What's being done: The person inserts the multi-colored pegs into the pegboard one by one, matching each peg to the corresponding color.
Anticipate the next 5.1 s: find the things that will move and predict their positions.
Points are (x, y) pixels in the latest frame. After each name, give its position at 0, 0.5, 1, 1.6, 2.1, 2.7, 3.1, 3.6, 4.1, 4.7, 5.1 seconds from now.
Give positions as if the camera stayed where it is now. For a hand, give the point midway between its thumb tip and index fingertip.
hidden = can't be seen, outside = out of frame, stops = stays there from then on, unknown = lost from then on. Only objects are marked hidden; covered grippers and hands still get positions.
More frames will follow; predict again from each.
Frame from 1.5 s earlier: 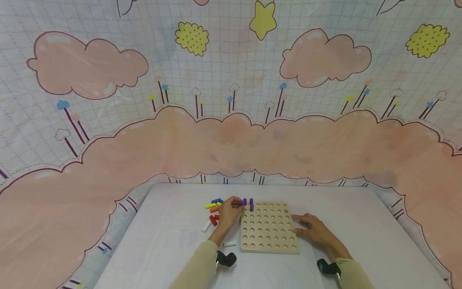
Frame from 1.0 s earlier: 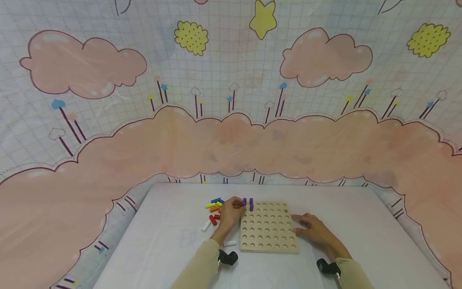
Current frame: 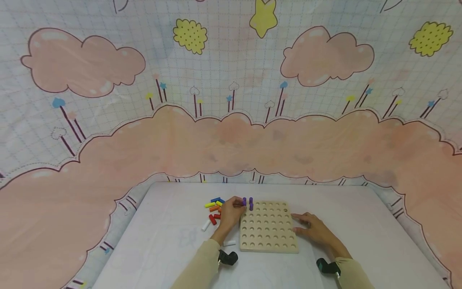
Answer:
white peg: (206, 226) (206, 226) (206, 226) (206, 226) (206, 226) (206, 226) (206, 226) (205, 225) (204, 225) (206, 219) (212, 215)
left hand: (240, 204) (240, 205) (240, 204) (232, 198) (219, 203) (203, 214) (201, 221) (203, 225) (202, 224) (203, 219) (208, 217)

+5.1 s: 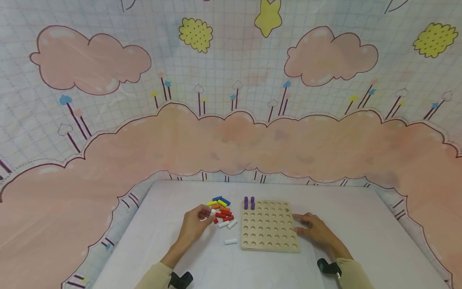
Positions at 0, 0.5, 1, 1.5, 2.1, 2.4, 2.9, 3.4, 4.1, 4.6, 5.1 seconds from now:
white peg: (213, 212) (225, 208) (232, 206) (239, 205) (247, 207) (250, 207) stops
left hand: (209, 214) (220, 211) (229, 208) (235, 207) (243, 209) (246, 209) (248, 210) (249, 210) (249, 210) (241, 204) (232, 199)

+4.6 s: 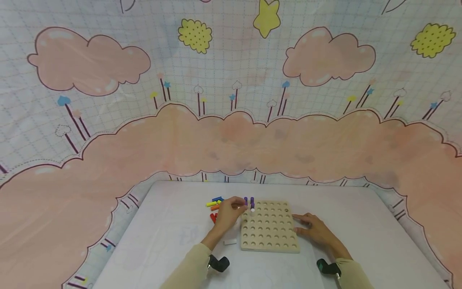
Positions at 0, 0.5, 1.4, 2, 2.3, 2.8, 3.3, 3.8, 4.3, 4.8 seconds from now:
white peg: (230, 242) (230, 242) (230, 242) (230, 242) (230, 240) (230, 239) (225, 236) (222, 227) (226, 216) (235, 208)
left hand: (241, 204) (231, 199) (223, 218) (228, 238) (230, 240) (229, 241) (225, 236) (220, 226) (222, 218) (231, 210)

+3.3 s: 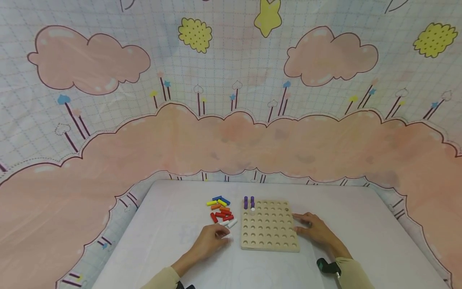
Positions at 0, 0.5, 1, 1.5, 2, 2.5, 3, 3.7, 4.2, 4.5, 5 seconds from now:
white peg: (225, 237) (223, 228) (226, 217) (235, 209) (241, 206) (244, 207) stops
left hand: (225, 237) (221, 227) (222, 218) (231, 211) (237, 208) (240, 208) (241, 209) (242, 211) (239, 206) (236, 205) (226, 205)

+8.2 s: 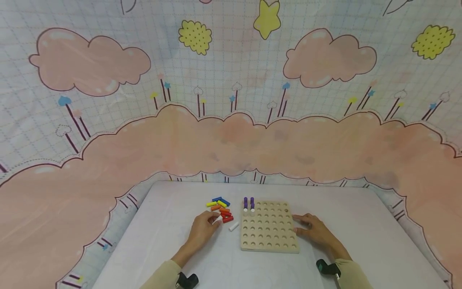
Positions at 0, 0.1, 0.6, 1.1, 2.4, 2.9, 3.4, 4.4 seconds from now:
white peg: (218, 219) (218, 218) (216, 213) (220, 209) (243, 211) (248, 213) (250, 215) (252, 217)
left hand: (216, 219) (215, 218) (212, 214) (216, 209) (239, 212) (244, 214) (247, 217) (248, 218)

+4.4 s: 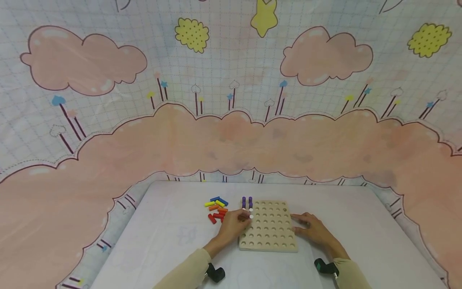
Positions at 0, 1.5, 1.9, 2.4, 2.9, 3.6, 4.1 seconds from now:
white peg: (232, 226) (232, 226) (232, 226) (233, 223) (232, 224) (226, 216) (222, 209)
left hand: (247, 218) (220, 217) (223, 219) (228, 222) (229, 224) (223, 216) (218, 210)

